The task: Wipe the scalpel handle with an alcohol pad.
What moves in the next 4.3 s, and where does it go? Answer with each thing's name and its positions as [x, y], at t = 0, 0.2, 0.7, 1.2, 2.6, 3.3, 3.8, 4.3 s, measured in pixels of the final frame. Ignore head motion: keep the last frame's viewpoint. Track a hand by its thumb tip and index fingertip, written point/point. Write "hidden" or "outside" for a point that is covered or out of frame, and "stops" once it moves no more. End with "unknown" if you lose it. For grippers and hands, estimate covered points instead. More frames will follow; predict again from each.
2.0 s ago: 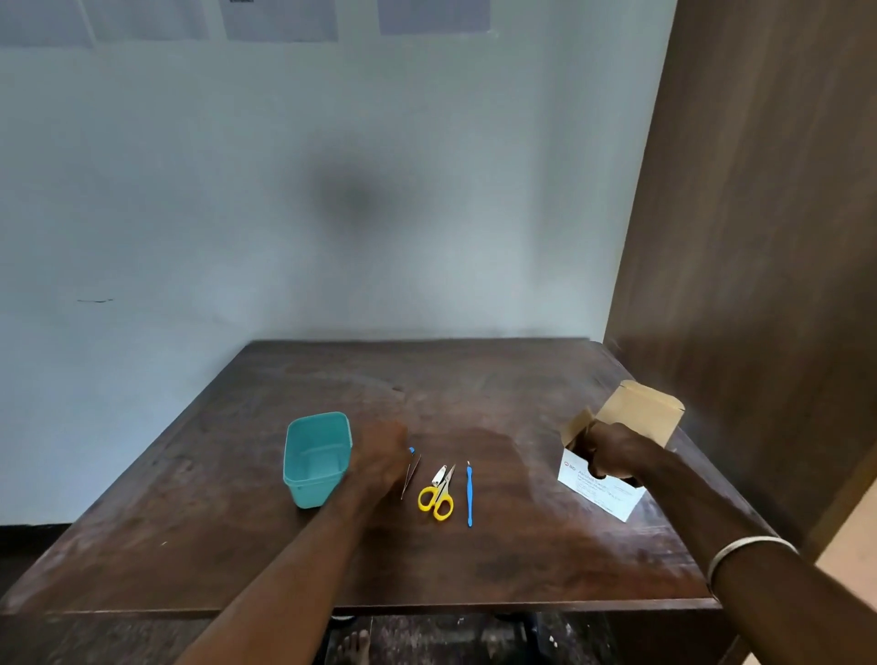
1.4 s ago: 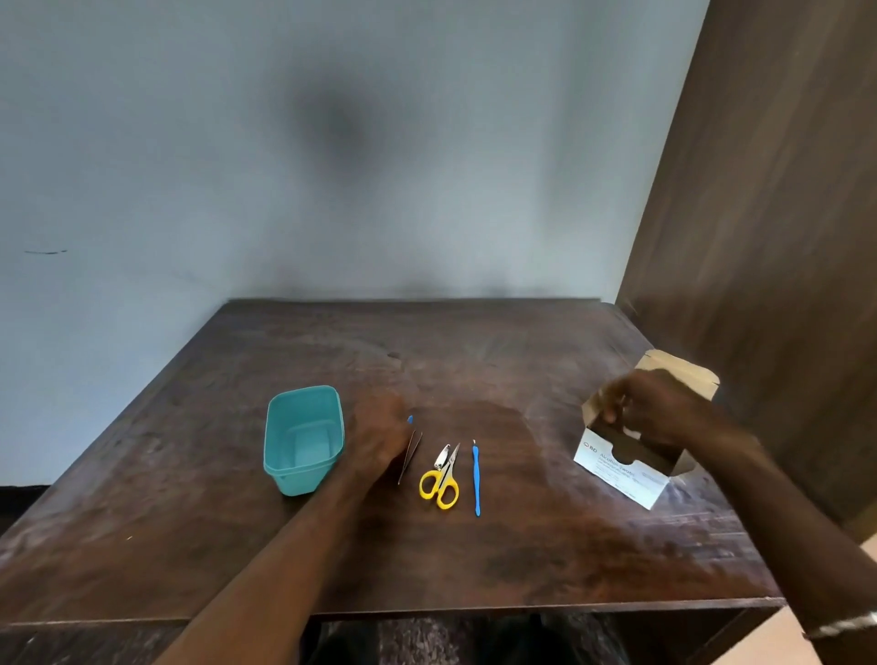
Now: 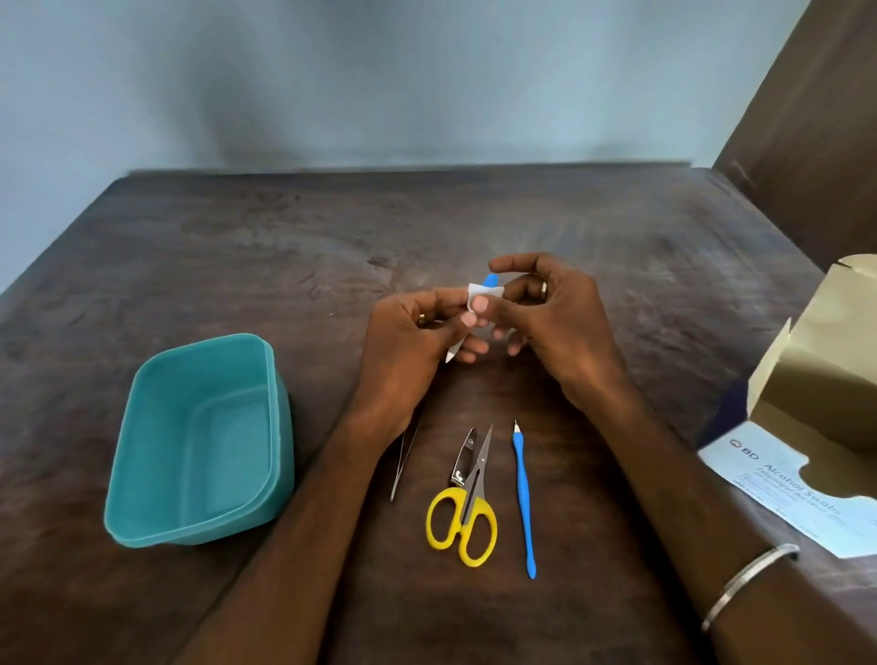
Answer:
white alcohol pad: [484, 295] [486, 298] [486, 301] [491, 297] [488, 294] [496, 294] [511, 279] [523, 308]
left hand: [472, 315]/[480, 289] [471, 320]/[477, 293] [469, 320]/[458, 268] [466, 322]/[456, 266] [466, 315]/[469, 266] [479, 318]/[484, 312] [451, 318]/[470, 318] [445, 307]/[468, 299]
right hand: [475, 300]/[493, 267] [479, 300]/[490, 283] [481, 303]/[493, 289] [487, 297]/[494, 294] [488, 297]/[493, 288] [488, 301]/[505, 257] [504, 289]/[503, 271] [516, 306]/[508, 309]

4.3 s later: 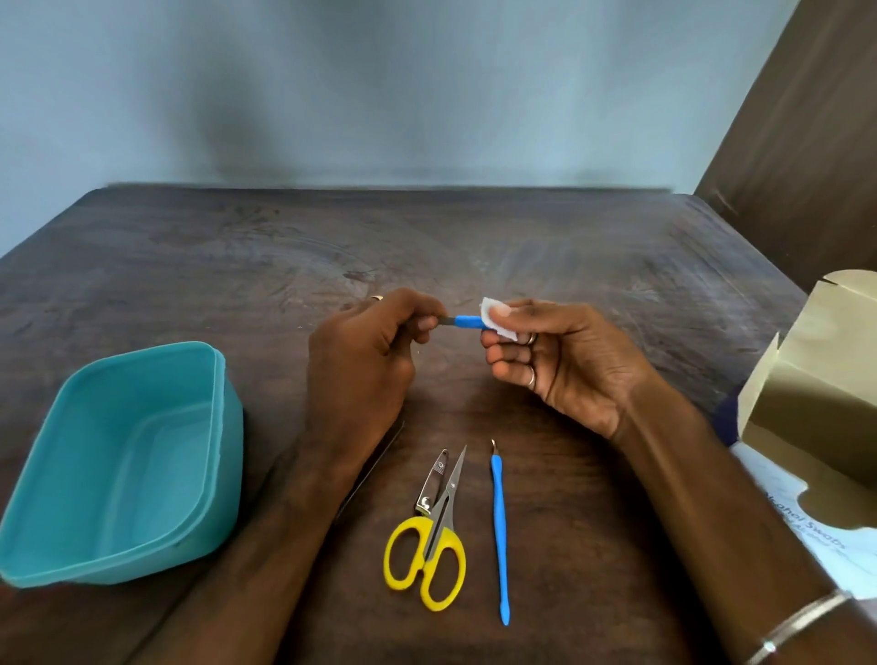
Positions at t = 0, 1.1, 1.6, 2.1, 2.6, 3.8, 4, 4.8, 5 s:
blue-handled metal file (scalpel handle): [447, 321] [447, 326] [432, 307] [440, 312] [437, 316] [435, 303] [434, 296] [458, 309] [461, 310]
white alcohol pad: [497, 317] [471, 342] [458, 330] [483, 288] [470, 285] [520, 257] [504, 273] [463, 315] [475, 303]
left hand: [415, 317]/[440, 308] [421, 313]/[430, 277] [418, 296]/[420, 282] [438, 309]/[452, 289] [440, 316]/[452, 287] [423, 312]/[433, 284] [422, 309]/[429, 287] [444, 320]/[458, 305] [445, 323]/[456, 306]
right hand: [490, 315]/[481, 318] [463, 347]/[459, 329] [453, 335]/[447, 321] [488, 287]/[481, 287] [484, 297]/[472, 290] [525, 263]/[519, 260] [508, 281]/[509, 265] [467, 310]/[470, 303] [480, 300]/[481, 292]

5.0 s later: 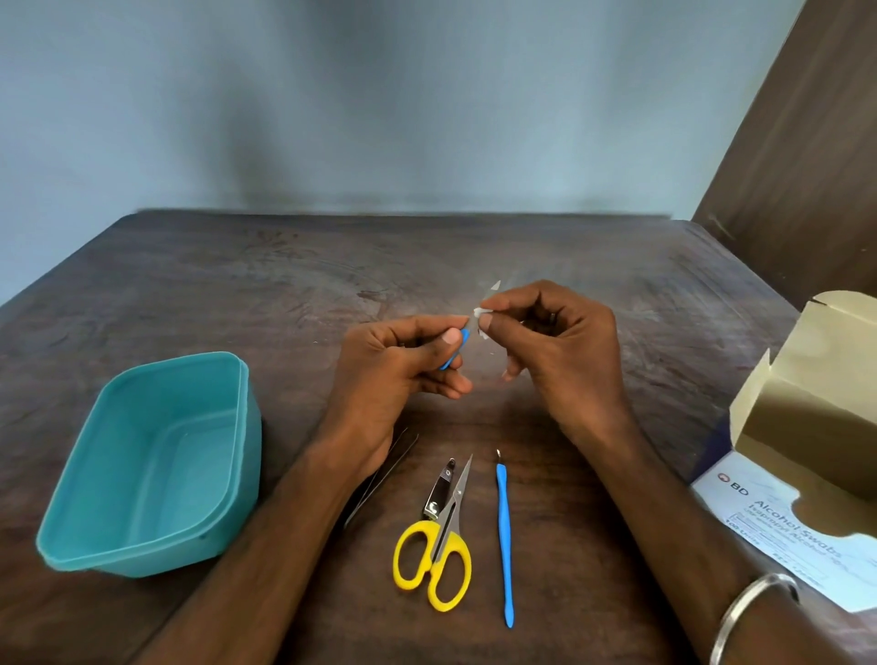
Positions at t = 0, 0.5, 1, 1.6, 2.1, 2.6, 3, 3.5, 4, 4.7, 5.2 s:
blue-handled metal file (scalpel handle): [469, 326] [468, 331] [477, 335] [466, 328] [465, 331] [473, 335] [478, 338] [444, 326] stops
white alcohol pad: [482, 319] [481, 325] [506, 302] [492, 313] [470, 330] [497, 306] [509, 298] [511, 313] [496, 325] [483, 319] [467, 322]
left hand: [454, 339]/[465, 322] [455, 343]/[466, 323] [466, 348]/[480, 332] [454, 337]/[466, 328] [453, 337]/[472, 328] [457, 342]/[474, 328] [463, 349]/[476, 333] [444, 326]/[449, 333] [446, 326]/[437, 317] [449, 322]/[444, 318] [440, 320]/[433, 310]
right hand: [487, 317]/[488, 309] [484, 323]/[488, 314] [509, 305]/[513, 298] [495, 315]/[497, 303] [476, 328]/[478, 321] [501, 310]/[502, 302] [513, 301]/[514, 293] [486, 326]/[498, 299] [485, 344]/[482, 310] [478, 320]/[477, 307] [473, 304]/[460, 315]

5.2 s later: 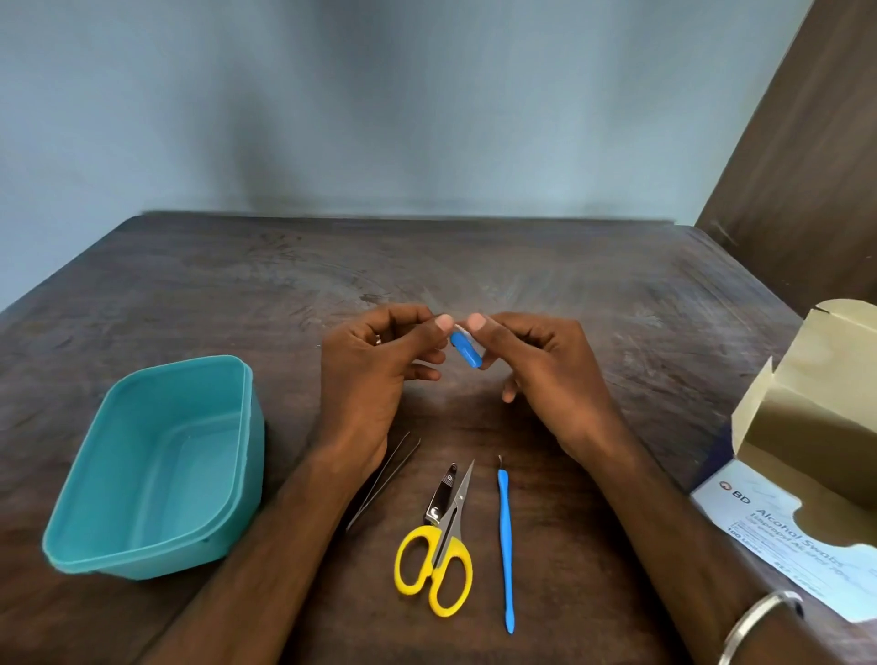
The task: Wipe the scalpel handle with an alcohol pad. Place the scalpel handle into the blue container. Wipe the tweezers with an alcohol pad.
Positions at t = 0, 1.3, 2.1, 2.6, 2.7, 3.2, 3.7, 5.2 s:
blue-handled metal file (scalpel handle): [449, 330] [447, 327] [432, 314] [380, 301] [304, 312] hidden hidden hidden
white alcohol pad: [469, 328] [468, 340] [485, 332] [478, 337] [481, 335] [474, 344] [476, 343] [498, 324]
metal tweezers: [382, 481] [382, 481] [382, 481] [382, 481] [382, 481] [382, 481] [382, 481] [447, 350]
left hand: [442, 325]/[435, 315] [438, 313]/[435, 312] [417, 302]/[412, 292] [373, 269]/[363, 235] [300, 276]/[288, 250] [204, 423]/[232, 437] [229, 409]/[262, 401] [441, 352]/[443, 331]
right hand: [475, 310]/[461, 320] [470, 335]/[462, 343] [489, 332]/[481, 320] [474, 346]/[484, 337] [481, 342]/[488, 338] [478, 344]/[481, 341] [475, 346]/[482, 342] [502, 320]/[494, 305]

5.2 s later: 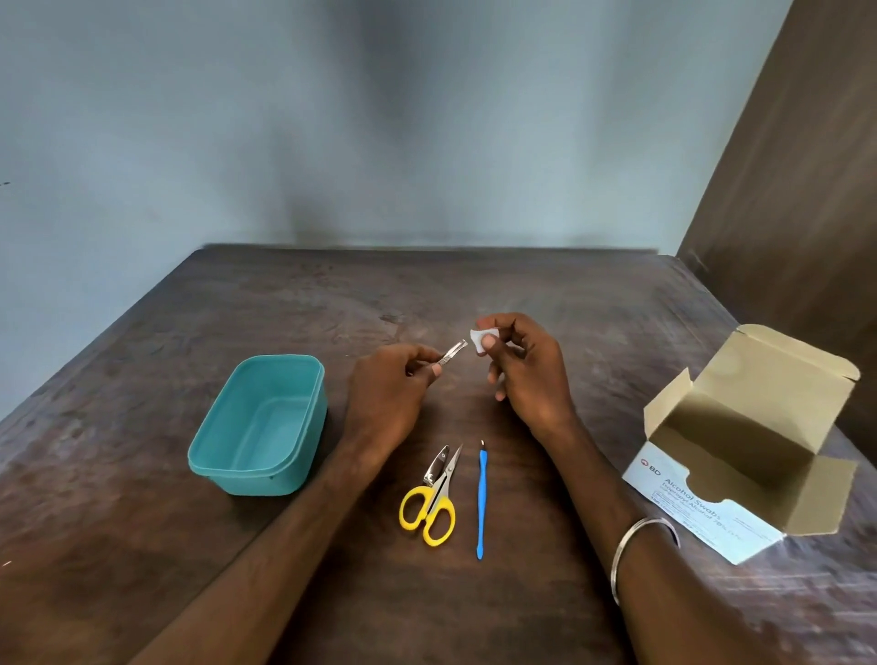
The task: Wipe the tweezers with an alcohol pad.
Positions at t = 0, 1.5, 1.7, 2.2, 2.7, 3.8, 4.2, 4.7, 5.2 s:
white alcohol pad: [484, 340] [460, 362] [468, 359] [457, 363] [465, 357] [459, 367] [454, 375] [474, 354] [461, 364]
metal tweezers: [443, 359] [461, 356] [458, 360] [457, 361] [467, 350] [460, 359] stops
left hand: [439, 361]/[441, 345] [443, 370]/[456, 342] [442, 363]/[452, 342] [437, 364]/[448, 344] [444, 364]/[450, 343] [437, 374]/[450, 373] [449, 372]/[458, 367] [445, 380]/[456, 378] [440, 379]/[451, 377]
right hand: [487, 337]/[481, 326] [463, 360]/[467, 344] [469, 364]/[467, 346] [466, 359]/[461, 352] [467, 356]/[476, 337] [462, 362]/[493, 328] [453, 369]/[483, 332] [479, 350]/[513, 318] [465, 359]/[498, 326]

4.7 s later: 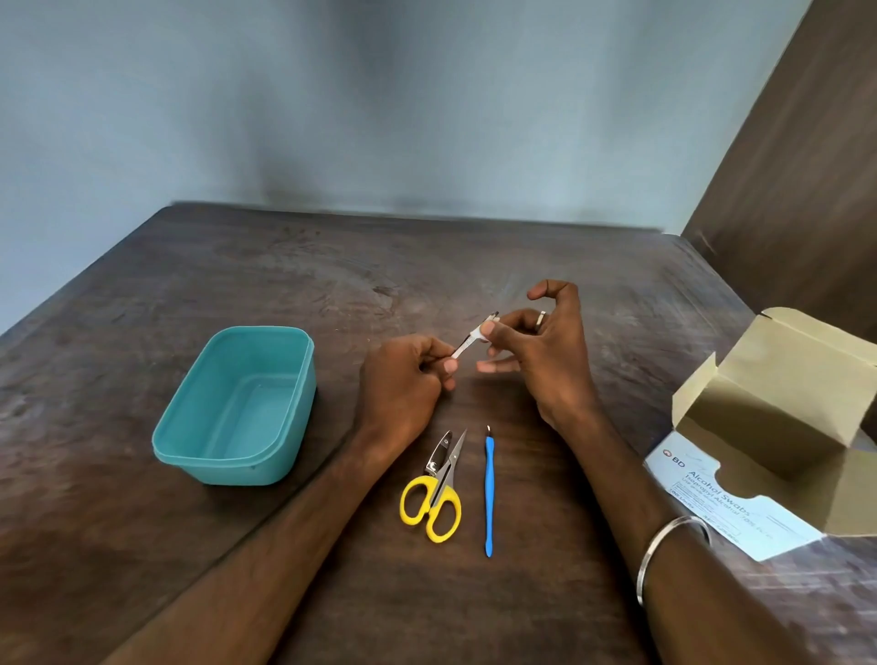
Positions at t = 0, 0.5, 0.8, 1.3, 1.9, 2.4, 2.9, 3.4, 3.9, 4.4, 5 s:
white alcohol pad: [481, 332] [466, 342] [455, 353] [459, 333] [463, 333] [468, 344] [469, 326] [475, 326] [495, 312] [482, 321] [459, 339]
metal tweezers: [471, 339] [468, 337] [466, 333] [462, 320] [476, 326] [478, 333] [471, 312] [471, 324] [477, 340] [472, 333] [465, 322]
left hand: [447, 359]/[460, 358] [442, 358]/[455, 356] [443, 353]/[457, 347] [442, 338]/[456, 335] [444, 339]/[457, 352] [451, 343]/[454, 366] [453, 352]/[459, 322] [457, 364]/[465, 334] [460, 377]/[466, 349] [449, 371]/[456, 347] [446, 356]/[456, 336]
right hand: [486, 327]/[526, 293] [471, 336]/[508, 301] [457, 348]/[490, 308] [458, 349]/[472, 318] [460, 345]/[456, 301] [461, 351]/[465, 345] [463, 334]/[463, 335] [470, 332]/[470, 335] [491, 312]/[486, 319] [476, 325]/[477, 331] [470, 322]/[465, 345]

